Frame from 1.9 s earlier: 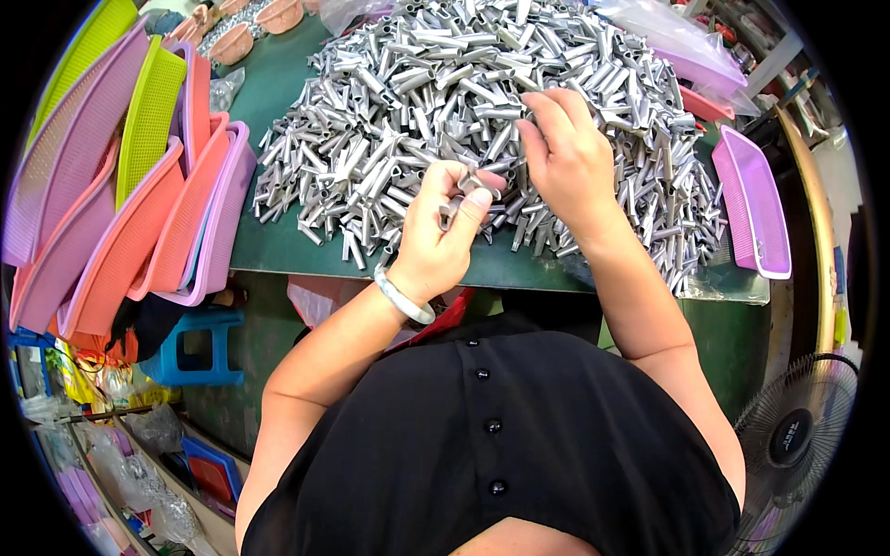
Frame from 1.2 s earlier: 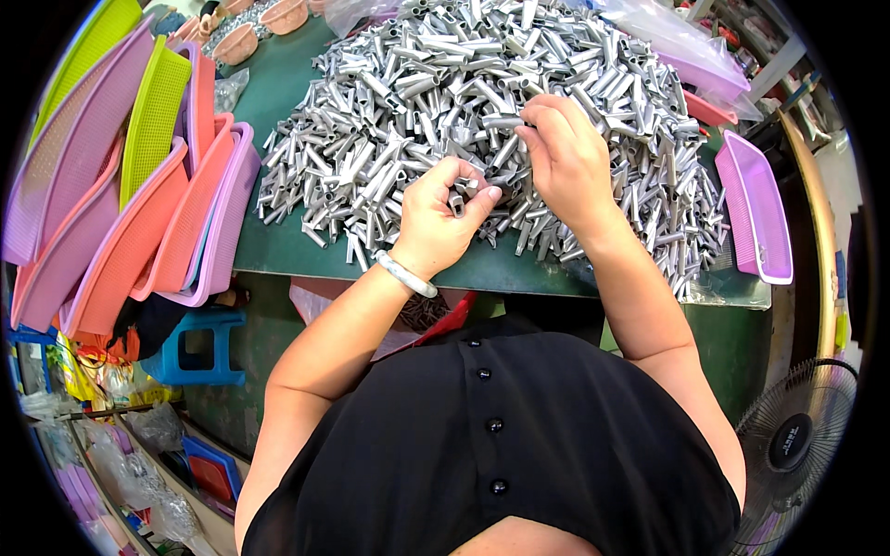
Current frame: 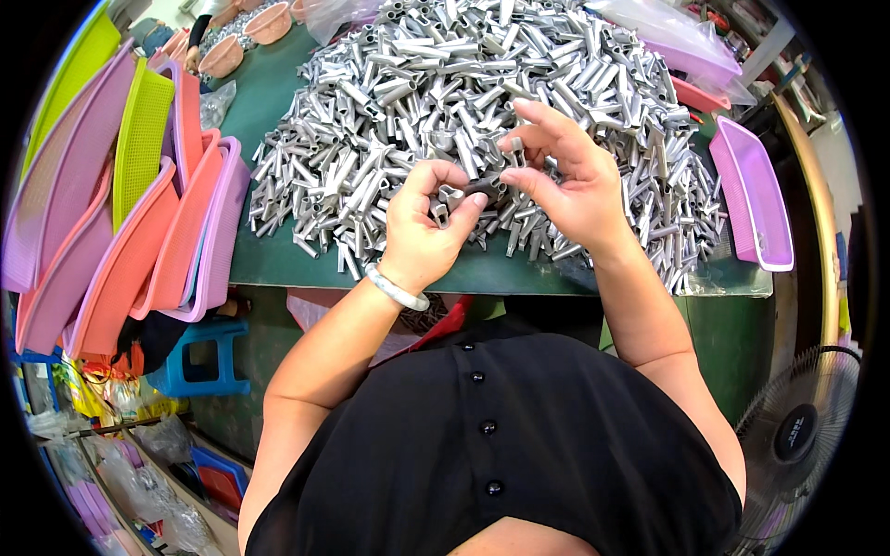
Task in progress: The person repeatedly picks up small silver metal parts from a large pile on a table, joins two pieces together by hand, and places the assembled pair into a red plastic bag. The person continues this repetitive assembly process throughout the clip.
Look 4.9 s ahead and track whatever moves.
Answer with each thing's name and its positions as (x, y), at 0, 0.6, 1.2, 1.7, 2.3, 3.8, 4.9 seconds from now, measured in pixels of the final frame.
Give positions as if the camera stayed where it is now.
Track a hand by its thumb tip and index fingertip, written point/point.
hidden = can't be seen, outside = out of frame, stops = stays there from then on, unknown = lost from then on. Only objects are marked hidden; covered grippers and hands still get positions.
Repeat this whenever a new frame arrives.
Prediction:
bunch of silver metal tubes: (449, 202) (467, 214) (443, 202) (466, 191) (433, 216) (462, 271) (443, 226)
silver metal tube: (517, 150) (498, 203) hidden hidden hidden hidden hidden
silver metal tube: hidden hidden (505, 151) (495, 176) (444, 186) hidden hidden
left hand: (480, 200)/(466, 181) (483, 215)/(484, 191) (473, 204)/(461, 189) (492, 200)/(485, 159) (410, 176)/(440, 195) (469, 273)/(476, 275) (461, 232)/(459, 214)
right hand: (508, 178)/(515, 103) (499, 220)/(499, 129) (502, 164)/(505, 139) (503, 183)/(510, 163) (495, 229)/(489, 209) (493, 271)/(485, 263) (526, 188)/(523, 180)

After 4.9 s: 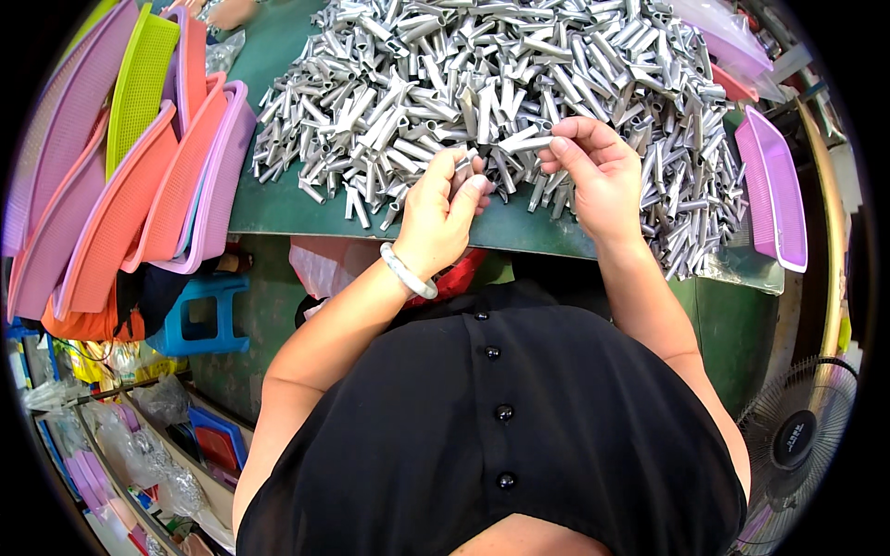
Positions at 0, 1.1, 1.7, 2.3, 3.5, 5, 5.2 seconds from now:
bunch of silver metal tubes: (463, 174) (507, 203) (495, 200) (499, 208) (470, 214) (430, 268) (421, 274)
silver metal tube: (530, 143) (530, 186) hidden hidden hidden hidden hidden
silver metal tube: hidden hidden (563, 166) (542, 201) hidden hidden hidden
left hand: (483, 182)/(480, 163) (538, 196)/(513, 189) (526, 195)/(503, 187) (533, 219)/(539, 192) (486, 201)/(489, 194) (459, 272)/(450, 259) (457, 265)/(452, 254)
right hand: (555, 140)/(553, 132) (557, 164)/(559, 160) (590, 171)/(585, 158) (559, 188)/(549, 184) (525, 175)/(543, 161) (467, 261)/(409, 229) (458, 265)/(396, 237)

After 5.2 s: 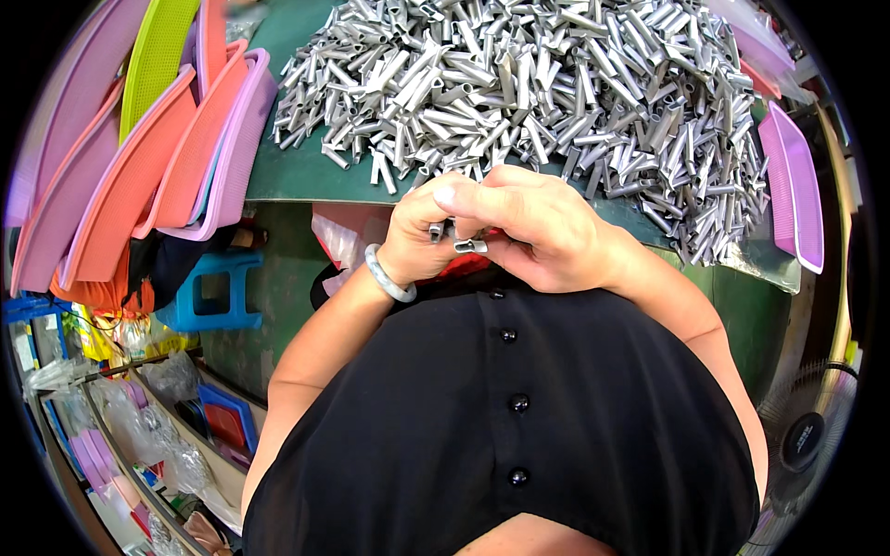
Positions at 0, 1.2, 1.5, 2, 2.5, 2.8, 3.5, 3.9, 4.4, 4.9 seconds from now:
bunch of silver metal tubes: (453, 238) (436, 234) hidden hidden hidden hidden hidden hidden hidden hidden
bunch of silver metal tubes: hidden hidden hidden (534, 120) (533, 141) (533, 142) (506, 132) (507, 128) (514, 132) (505, 132)
left hand: (488, 233)/(484, 220) (440, 239)/(438, 226) (441, 240)/(435, 220) (528, 148)/(524, 96) (521, 145)/(538, 119) (522, 147)/(536, 122) (524, 140)/(531, 128) (540, 140)/(527, 92) (531, 140)/(525, 121) (544, 142)/(538, 131)
right hand: (492, 229)/(436, 187) (543, 137)/(548, 107) (563, 104)/(542, 67) (559, 122)/(555, 94) (568, 112)/(570, 70) (573, 74)/(571, 58) (573, 60)/(568, 38) (563, 110)/(552, 52) (581, 89)/(578, 51) (576, 73)/(573, 61)

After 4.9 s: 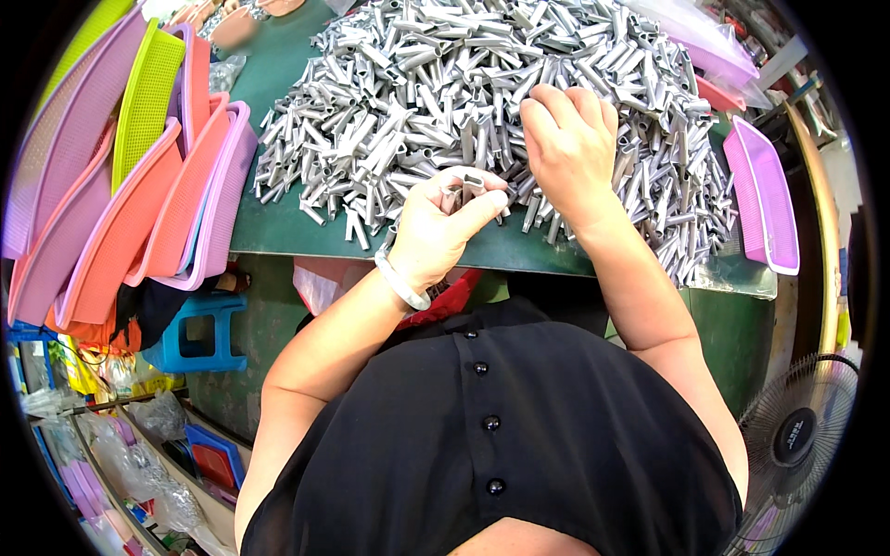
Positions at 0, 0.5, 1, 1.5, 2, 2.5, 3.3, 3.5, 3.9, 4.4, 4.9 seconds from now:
bunch of silver metal tubes: (464, 190) (447, 180) (453, 176) (461, 187) (466, 199) (460, 196) (478, 211) (485, 221) (482, 237) (456, 237) (450, 248)
silver metal tube: hidden hidden (501, 147) (478, 195) hidden hidden hidden hidden hidden hidden hidden
silver metal tube: hidden hidden hidden hidden hidden hidden (512, 168) (523, 184) (535, 194) (744, 110) hidden
left hand: (500, 198)/(496, 186) (476, 185)/(470, 182) (482, 183)/(476, 163) (487, 197)/(484, 168) (486, 213)/(476, 194) (475, 207)/(467, 187) (487, 222)/(489, 201) (501, 236)/(499, 218) (492, 244)/(487, 233) (473, 242)/(463, 228) (464, 251)/(451, 232)
right hand: (531, 125)/(528, 113) (476, 154)/(503, 139) (502, 165)/(508, 142) (496, 197)/(489, 181) (474, 157)/(495, 139) (484, 173)/(478, 149) (521, 174)/(517, 156) (523, 200)/(526, 180) (531, 207)/(538, 189) (742, 116)/(748, 112) (719, 94)/(715, 79)

